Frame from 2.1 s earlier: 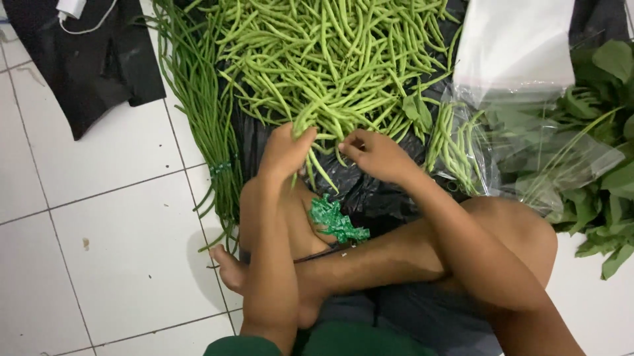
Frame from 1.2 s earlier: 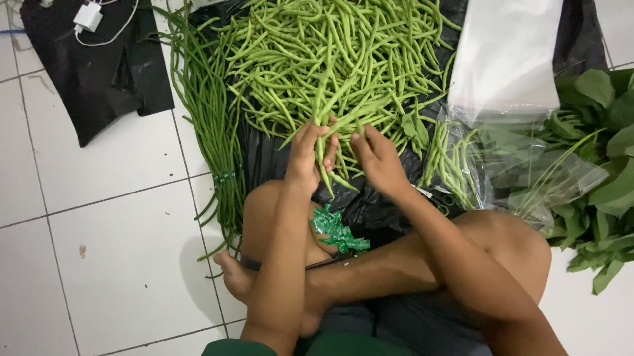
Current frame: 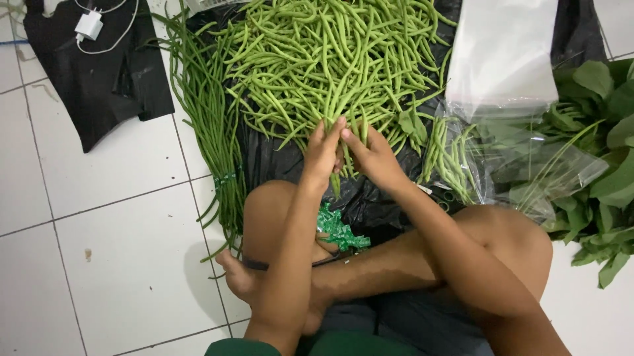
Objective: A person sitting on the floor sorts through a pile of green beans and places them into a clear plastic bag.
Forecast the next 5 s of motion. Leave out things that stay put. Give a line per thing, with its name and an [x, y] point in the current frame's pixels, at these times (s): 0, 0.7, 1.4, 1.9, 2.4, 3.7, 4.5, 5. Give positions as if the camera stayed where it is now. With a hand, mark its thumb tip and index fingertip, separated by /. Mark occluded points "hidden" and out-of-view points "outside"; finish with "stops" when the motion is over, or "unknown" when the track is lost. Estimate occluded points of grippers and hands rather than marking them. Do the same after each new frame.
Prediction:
bunch of green beans: [342, 133] [330, 139] [329, 134] [332, 131] [351, 126] [325, 127] [332, 125] [351, 120]
left hand: [338, 122]/[340, 120] [302, 114]/[309, 118] [288, 112]/[295, 116] [301, 112]/[309, 116] [349, 118]/[349, 125] [313, 113]/[315, 112] [320, 112]/[323, 107] [329, 118]/[336, 109]
right hand: [345, 132]/[346, 146] [328, 159]/[337, 154] [348, 145]/[342, 153] [342, 140]/[346, 146] [359, 121]/[355, 136] [349, 141]/[339, 142] [356, 135]/[342, 136] [364, 126]/[372, 143]

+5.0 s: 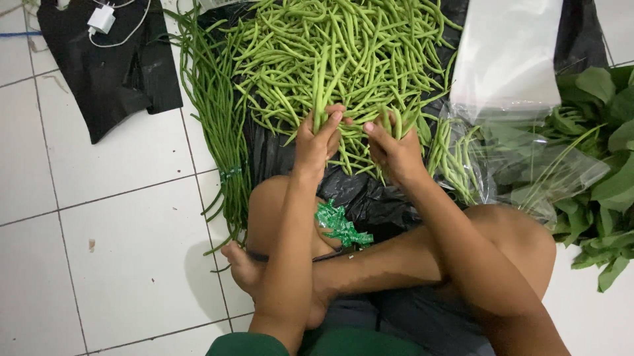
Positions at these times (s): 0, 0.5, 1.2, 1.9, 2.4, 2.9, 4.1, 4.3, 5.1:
bunch of green beans: [357, 117] [385, 117] [425, 117] [390, 110] [394, 112] [363, 118] [395, 121] [402, 121] [399, 116]
left hand: [335, 114]/[342, 107] [331, 110]/[337, 103] [271, 100]/[280, 94] [375, 120]/[383, 122] [358, 111]/[361, 105] [349, 114]/[360, 103] [386, 148]/[370, 136] [362, 129]/[345, 128] [356, 145]/[337, 166]
right hand: [370, 123]/[377, 140] [411, 98]/[393, 108] [432, 97]/[418, 110] [396, 101]/[381, 114] [412, 96]/[393, 108] [357, 131]/[355, 135] [380, 106]/[382, 121] [387, 105]/[384, 122] [379, 111]/[385, 124]

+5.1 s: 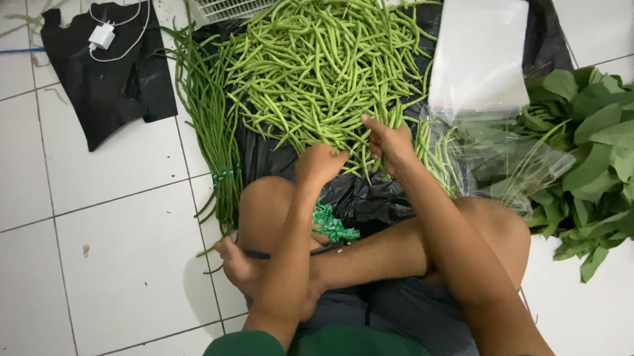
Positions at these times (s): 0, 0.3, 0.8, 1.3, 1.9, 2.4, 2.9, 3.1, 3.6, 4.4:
bunch of green beans: [386, 124] [381, 123] [406, 140] outside [584, 182] [599, 173] [599, 151] [501, 144] [499, 147] [495, 153]
clear plastic bag with beans: [485, 160] [485, 160] [485, 160] [485, 160] [471, 162] [467, 163] [414, 154] [398, 157] [388, 152] [386, 147]
left hand: [347, 151]/[330, 170] [353, 140]/[343, 160] [388, 163]/[374, 170] [402, 167]/[393, 169] [432, 162]/[409, 151] [423, 166]/[411, 167] [354, 113]/[348, 108] [375, 124]/[363, 115] [444, 191]/[426, 194] [410, 166]/[414, 158]
right hand: [367, 119]/[373, 131] [367, 120]/[366, 134] [381, 140]/[388, 143] [613, 187]/[627, 193] [553, 179]/[562, 189] [571, 173]/[577, 182] [553, 149]/[565, 165] [474, 155]/[483, 164] [466, 157]/[476, 172] [473, 165]/[484, 175]

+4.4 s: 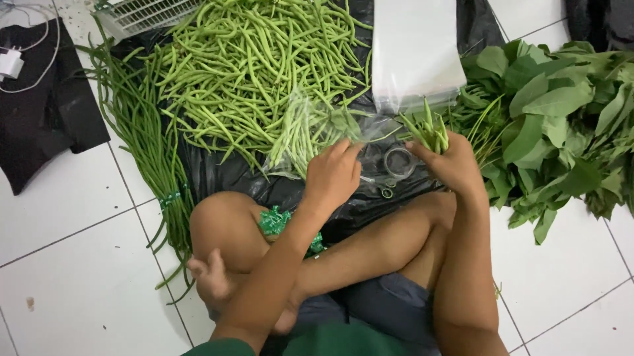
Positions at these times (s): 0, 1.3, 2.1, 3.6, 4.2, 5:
bunch of green beans: [429, 133] [406, 151] [371, 162] [377, 149] [353, 156] [341, 159]
left hand: [354, 156]/[358, 148] [357, 177]/[367, 138] [352, 163]/[364, 124] [357, 173]/[346, 191] [335, 168]/[330, 174] [318, 164]/[323, 143]
right hand: [412, 148]/[423, 156] [389, 144]/[389, 144] [358, 181]/[361, 146] [369, 145]/[397, 121] [395, 140]/[407, 116] [368, 179]/[373, 169]

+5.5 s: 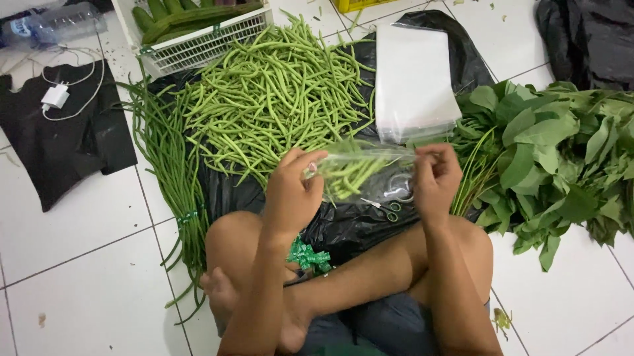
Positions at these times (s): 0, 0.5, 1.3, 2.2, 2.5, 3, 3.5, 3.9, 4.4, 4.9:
bunch of green beans: [352, 173] [370, 211] [393, 177] stops
clear plastic bag with beans: [362, 172] [378, 202] [396, 193] stops
bunch of green beans: hidden hidden hidden hidden [307, 173] [297, 142] [293, 170] [299, 175] [305, 173] [297, 178]
left hand: [311, 176]/[327, 154] [319, 186]/[332, 166] [315, 182]/[319, 175] [299, 193]/[314, 176] [306, 187]/[314, 178] [295, 152]/[290, 146] [299, 150]/[305, 168] [296, 146]/[316, 168] [326, 168]/[324, 167] [278, 143]/[288, 160]
right hand: [421, 159]/[416, 151] [440, 166]/[433, 162] [479, 167]/[481, 169] [327, 197]/[328, 193] [324, 197]/[323, 193] [328, 192]/[327, 188] [315, 179]/[328, 163] [318, 186]/[322, 200] [322, 179]/[324, 205] [317, 177]/[296, 197]

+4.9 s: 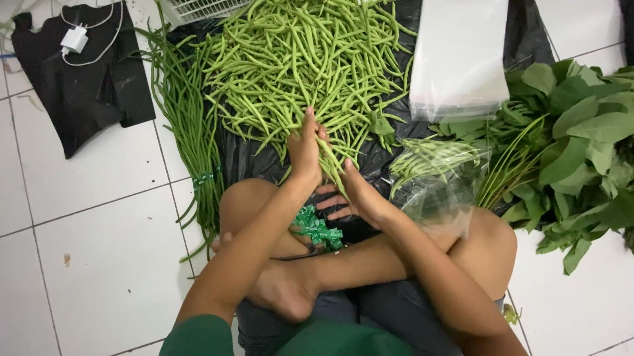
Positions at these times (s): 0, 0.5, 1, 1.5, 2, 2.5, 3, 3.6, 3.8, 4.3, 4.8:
bunch of green beans: [325, 153] [322, 154] [329, 148] [308, 136] [324, 140] [354, 156] [425, 144] [458, 140] [459, 140] [462, 137] [445, 163]
left hand: [307, 112]/[316, 132] [315, 111]/[315, 126] [338, 120]/[335, 139] [309, 111]/[311, 130] [340, 122]/[337, 147] [381, 149]/[386, 145] [381, 168]/[376, 166] [398, 203]/[391, 194] [396, 202]/[391, 191] [409, 215]/[394, 192] [393, 169]/[395, 164]
right hand: [349, 156]/[321, 173] [330, 181]/[329, 199] [324, 190]/[332, 184] [338, 178]/[334, 175] [362, 187]/[342, 161] [363, 178]/[350, 162] [418, 166]/[416, 166] [428, 153]/[442, 162] [428, 151]/[444, 162] [432, 147]/[446, 157] [424, 185]/[439, 182]

